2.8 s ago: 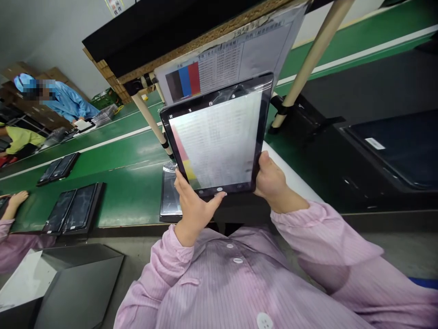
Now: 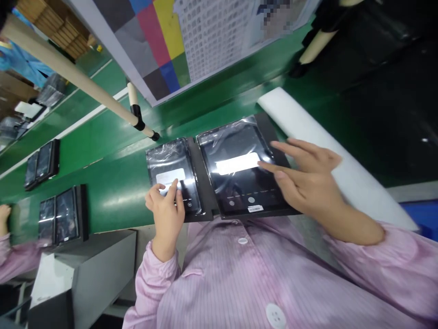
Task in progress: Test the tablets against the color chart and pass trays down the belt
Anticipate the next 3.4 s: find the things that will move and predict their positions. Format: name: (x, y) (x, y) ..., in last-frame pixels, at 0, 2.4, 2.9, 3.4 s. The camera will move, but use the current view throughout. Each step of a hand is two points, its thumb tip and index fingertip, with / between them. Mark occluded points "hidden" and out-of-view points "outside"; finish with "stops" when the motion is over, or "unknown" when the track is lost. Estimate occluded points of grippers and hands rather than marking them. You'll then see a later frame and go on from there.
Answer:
black tablet in plastic film: (240, 166) (199, 226) (195, 216) (190, 204)
black tablet in plastic film: (172, 177) (144, 241) (136, 236) (128, 231)
black foam tray: (204, 181) (172, 236) (166, 228) (160, 219)
left hand: (174, 192)/(176, 180) (137, 296)/(139, 276) unknown

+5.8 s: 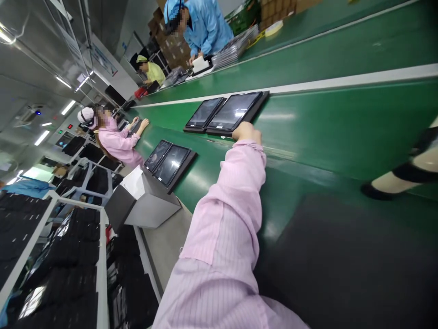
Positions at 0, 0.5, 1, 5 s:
black foam tray: hidden hidden (254, 170) outside
black tablet in plastic film: hidden hidden (220, 148) outside

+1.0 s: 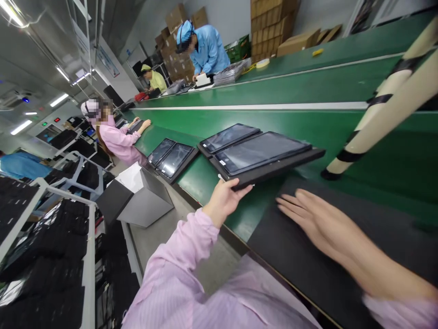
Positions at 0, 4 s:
black foam tray: (253, 157) outside
black tablet in plastic film: (229, 138) (351, 248)
black tablet in plastic film: (262, 153) outside

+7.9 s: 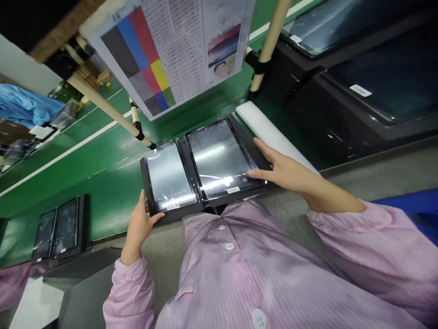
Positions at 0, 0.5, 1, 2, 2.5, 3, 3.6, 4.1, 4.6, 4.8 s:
black tablet in plastic film: (170, 177) (168, 170) (169, 169) (178, 127) (173, 129) hidden (153, 184) (144, 196) stops
black tablet in plastic film: (222, 160) (222, 160) (222, 160) (222, 160) (222, 160) (222, 160) (222, 160) (233, 159) (222, 118) (203, 120)
left hand: (161, 210)/(142, 189) (164, 202)/(149, 179) (149, 180)/(152, 178) (207, 184)/(144, 171) (205, 186)/(146, 168) (156, 184)/(147, 169) (139, 191)/(139, 184) (228, 187)/(207, 166) (210, 185)/(169, 157) (213, 180)/(158, 160)

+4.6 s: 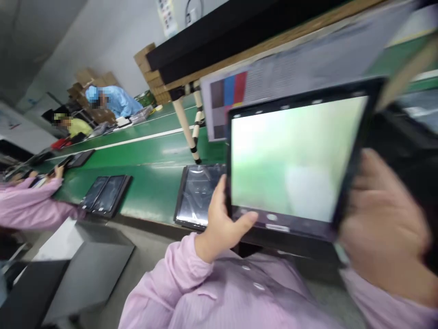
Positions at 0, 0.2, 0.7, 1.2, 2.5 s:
black tablet in plastic film: (294, 163) (277, 157) (265, 153) (263, 152) (279, 203)
left hand: (261, 215)/(224, 176) (261, 214)/(214, 174) (259, 206)/(208, 175) (265, 211)/(208, 177) (238, 203)/(235, 189)

